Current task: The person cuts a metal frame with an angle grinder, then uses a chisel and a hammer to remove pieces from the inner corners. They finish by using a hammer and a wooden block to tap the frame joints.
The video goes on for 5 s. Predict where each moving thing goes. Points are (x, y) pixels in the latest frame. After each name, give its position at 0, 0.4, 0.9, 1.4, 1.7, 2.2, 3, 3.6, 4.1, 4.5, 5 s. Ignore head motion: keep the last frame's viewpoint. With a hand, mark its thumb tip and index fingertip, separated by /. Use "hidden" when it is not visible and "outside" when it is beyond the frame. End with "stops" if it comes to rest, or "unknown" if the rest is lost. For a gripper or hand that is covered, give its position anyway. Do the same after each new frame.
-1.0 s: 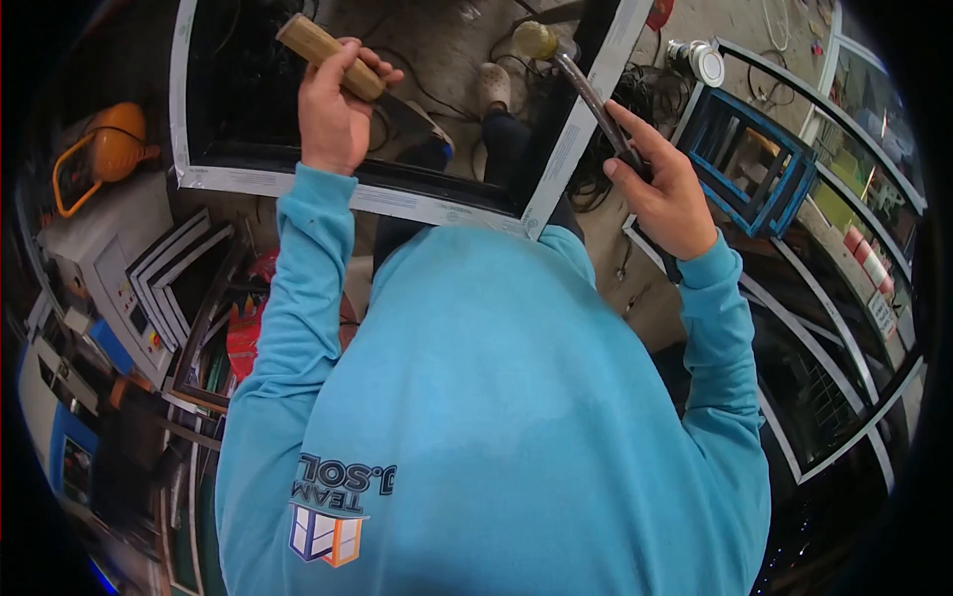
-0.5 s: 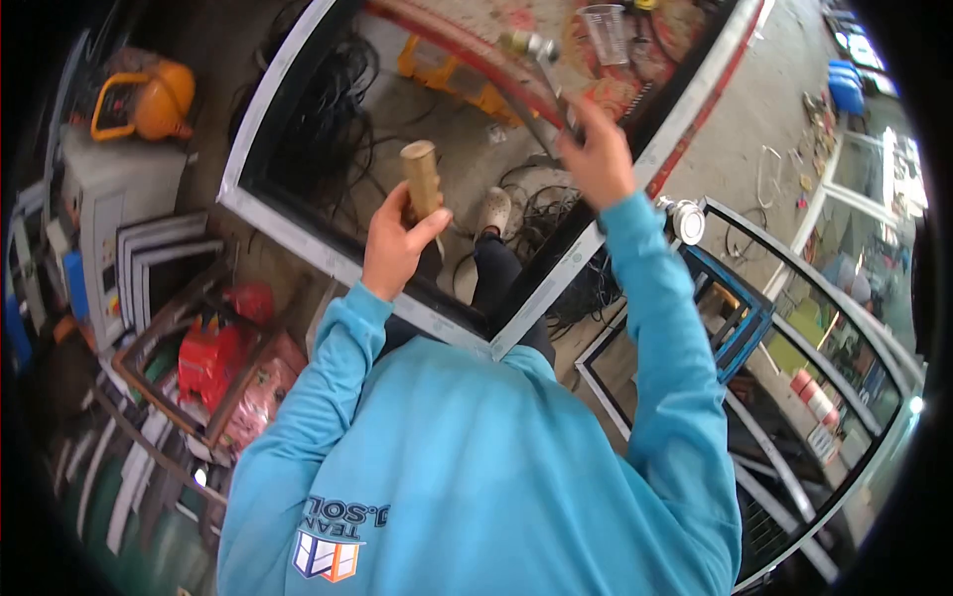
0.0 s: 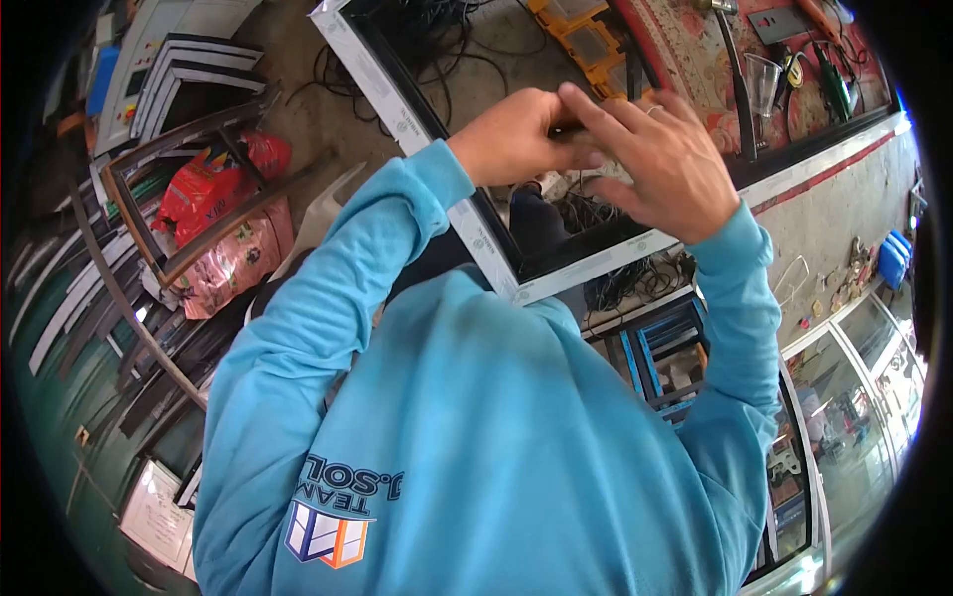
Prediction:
chisel with wooden handle: (569, 131) (598, 215) (565, 243) (562, 244) (558, 243) (559, 251) (558, 237) (562, 244) (568, 208) (516, 223) (525, 230)
black metal window frame with white film: (402, 119) (424, 164) (436, 147) (448, 162) (445, 162) stops
left hand: (599, 169)/(599, 136) (450, 170)/(448, 178) (442, 178)/(420, 173) (446, 173)/(463, 174) (445, 173)/(464, 175) (442, 173)/(466, 180) (441, 173)/(460, 174) (444, 172)/(465, 186) (441, 172)/(463, 179) stops
right hand: (612, 172)/(576, 97) (647, 251)/(647, 210) (598, 255)/(582, 219) (581, 242)/(559, 227) (575, 240)/(557, 231) (576, 258)/(564, 239) (566, 234)/(554, 229) (575, 249)/(560, 238) (586, 195)/(556, 188) (528, 210)/(515, 211) (543, 218)/(537, 218)

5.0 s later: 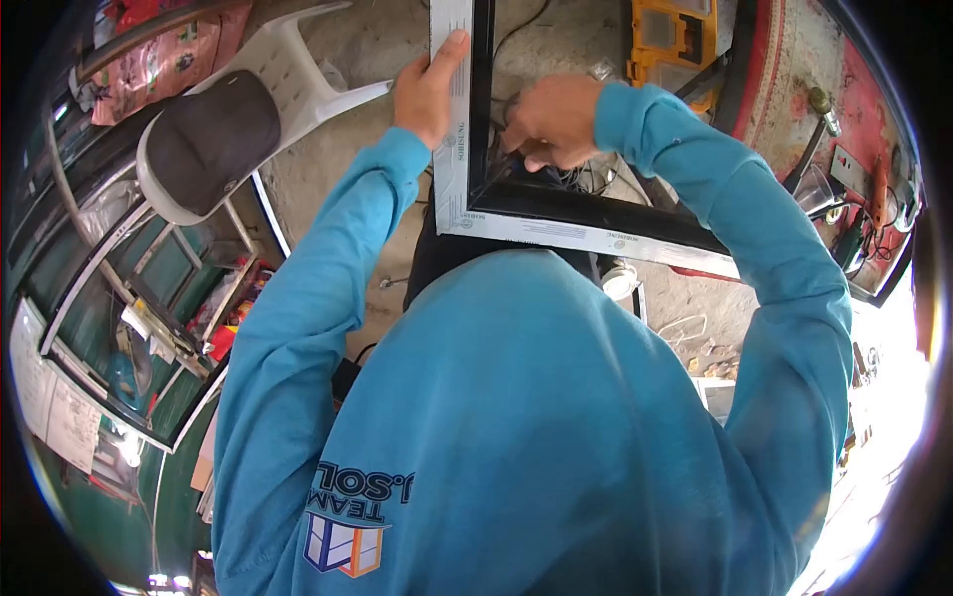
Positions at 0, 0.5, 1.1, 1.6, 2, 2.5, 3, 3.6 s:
chisel with wooden handle: (509, 156) (513, 144) (759, 110) (702, 135) (629, 182) (636, 197) (629, 202) (756, 35)
black metal window frame with white film: (456, 27) (454, 25) (451, 4) outside outside outside outside outside
left hand: (458, 36)/(462, 58) (454, 40)/(460, 63) (456, 39)/(451, 58) (461, 194)/(459, 180) (307, 104)/(308, 102) outside unknown
right hand: (538, 156)/(531, 152) (545, 146)/(518, 145) (742, 137)/(772, 111) (673, 155)/(700, 135) (586, 200)/(627, 183) (611, 212)/(633, 196) (611, 219)/(629, 206) (723, 33)/(765, 50)

